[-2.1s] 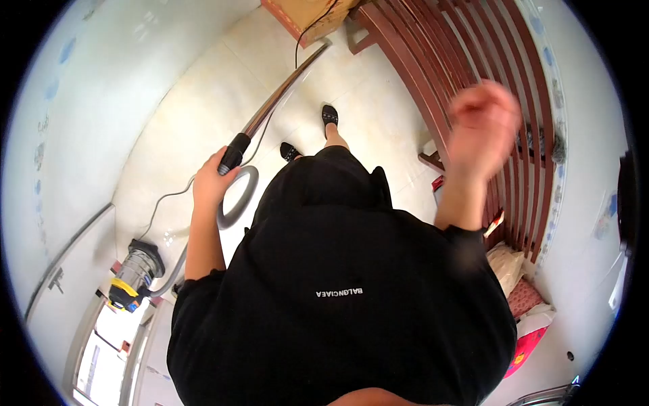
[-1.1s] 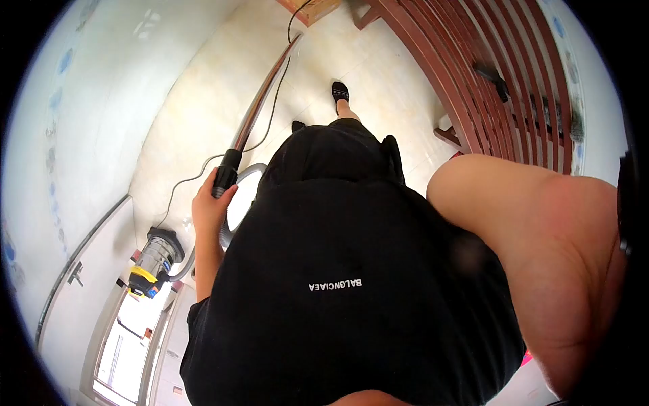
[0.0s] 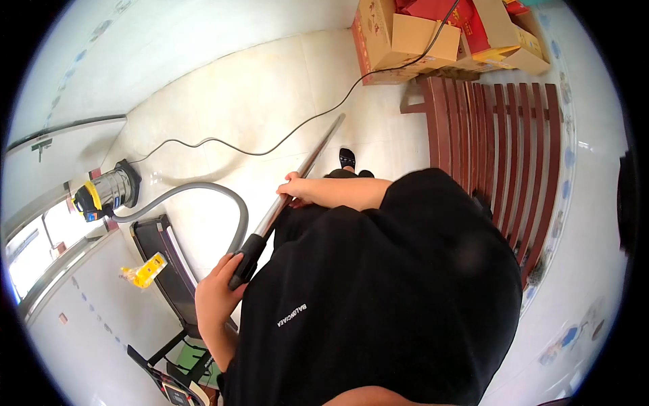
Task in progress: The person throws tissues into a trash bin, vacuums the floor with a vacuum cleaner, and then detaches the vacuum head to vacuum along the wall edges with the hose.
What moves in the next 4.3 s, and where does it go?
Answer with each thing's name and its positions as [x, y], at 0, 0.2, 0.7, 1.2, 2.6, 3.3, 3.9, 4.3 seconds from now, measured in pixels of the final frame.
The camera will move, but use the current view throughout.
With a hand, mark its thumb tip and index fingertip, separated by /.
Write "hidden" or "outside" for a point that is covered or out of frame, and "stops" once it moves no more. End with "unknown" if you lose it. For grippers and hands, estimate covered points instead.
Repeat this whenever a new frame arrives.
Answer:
metal vacuum wand with black handle and grey hose: [297, 181] [275, 175] [289, 91] [316, 52] [255, 76] [216, 135] [212, 236] [165, 199]
left hand: [247, 286]/[242, 258] [236, 281]/[221, 253] [264, 151]/[264, 135] [297, 79]/[292, 75] [241, 134]/[237, 128] [239, 232]/[228, 216] [246, 254]/[244, 249] [257, 249]/[257, 247]
right hand: [276, 192]/[286, 178] [263, 185]/[271, 169] [278, 100]/[299, 95] [307, 64]/[324, 64] [254, 85]/[256, 96] [216, 131]/[226, 135] [236, 240]/[230, 228] [185, 171]/[167, 180]

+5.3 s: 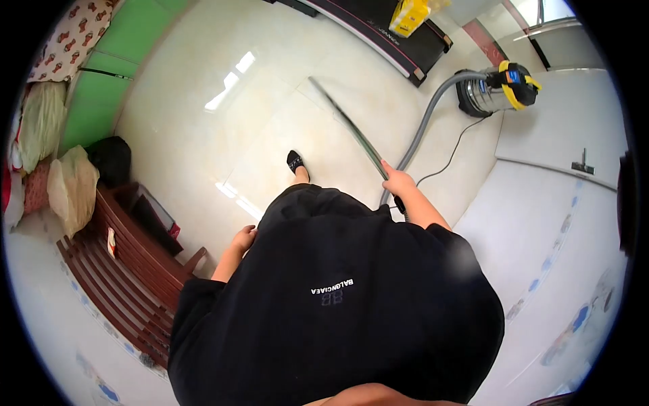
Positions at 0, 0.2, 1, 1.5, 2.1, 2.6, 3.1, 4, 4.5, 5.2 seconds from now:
metal vacuum wand with black handle and grey hose: [365, 144] [373, 96] [371, 8] [383, 15] [374, 31] [296, 59] [200, 101] [138, 102] [118, 98] [101, 114]
left hand: [256, 228]/[254, 224] [249, 193]/[247, 191] [273, 58]/[271, 61] [243, 72]/[239, 79] [282, 51]/[279, 55] [255, 113]/[253, 117] [240, 202]/[243, 205] [31, 156]/[33, 145] unknown
right hand: [389, 185]/[384, 159] [395, 143]/[393, 116] [393, 34]/[388, 19] [416, 47]/[411, 32] [422, 69]/[414, 54] [360, 39]/[352, 40] [227, 74]/[211, 83] [155, 77]/[148, 84] [127, 84]/[123, 88] [107, 105]/[107, 106]

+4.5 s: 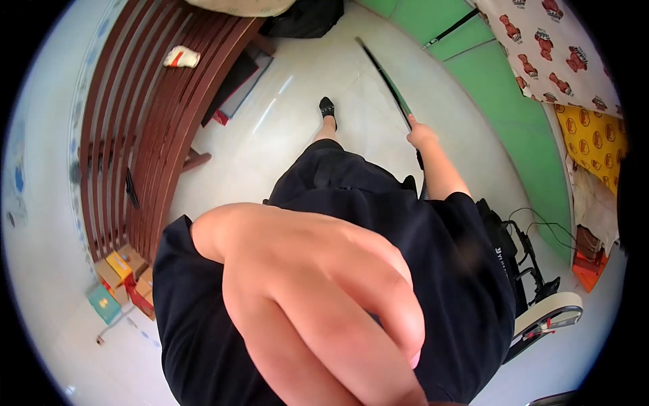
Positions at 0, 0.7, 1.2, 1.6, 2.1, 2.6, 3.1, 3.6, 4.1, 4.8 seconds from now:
metal vacuum wand with black handle and grey hose: [399, 101] [387, 34] [378, 25] [410, 58] [433, 87] [408, 80] [382, 59] [414, 84] [422, 84] [443, 104]
right hand: [413, 136]/[411, 114] [397, 58]/[396, 48] [390, 47]/[386, 35] [418, 89]/[419, 72] [435, 128]/[441, 108] [417, 131]/[420, 106] [396, 103]/[395, 80] [418, 131]/[424, 109] [418, 120]/[427, 105] [430, 128]/[445, 119]

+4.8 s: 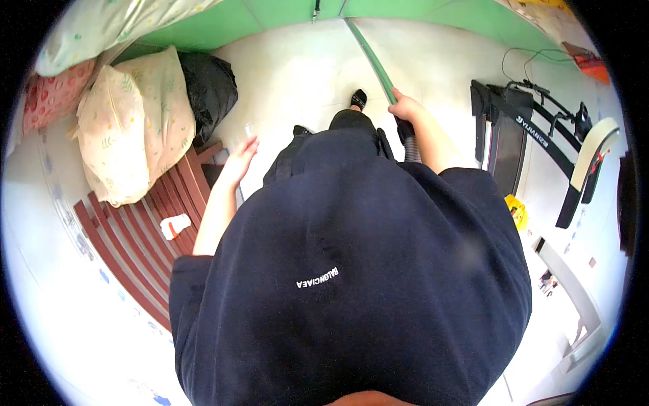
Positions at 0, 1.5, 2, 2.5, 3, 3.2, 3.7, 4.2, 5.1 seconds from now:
metal vacuum wand with black handle and grey hose: [382, 77] [461, 97] [432, 77] [459, 80] [484, 73] [490, 71] [509, 76] [519, 87] [524, 93]
left hand: [256, 145]/[256, 139] [467, 127]/[444, 106] [437, 95]/[424, 90] [459, 103]/[448, 91] [485, 101]/[465, 81] [491, 101]/[471, 79] [507, 96]/[496, 85] [513, 102]/[502, 96] [518, 107]/[509, 98]
right hand: [392, 111]/[395, 86] [488, 148]/[478, 132] [458, 117]/[448, 102] [475, 122]/[467, 113] [503, 115]/[492, 108] [506, 113]/[498, 105] [516, 103]/[507, 99] [529, 116]/[522, 108] [529, 117]/[522, 112]

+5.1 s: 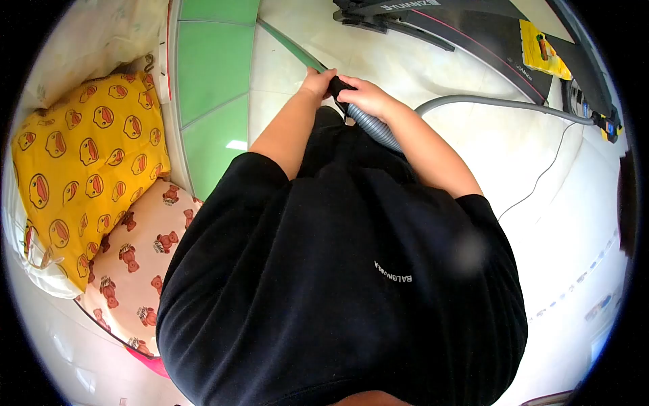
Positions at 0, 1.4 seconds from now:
metal vacuum wand with black handle and grey hose: [303, 56] outside
left hand: [336, 69]/[323, 71] [291, 2]/[282, 7]
right hand: [340, 97]/[338, 78] [289, 12]/[301, 6]

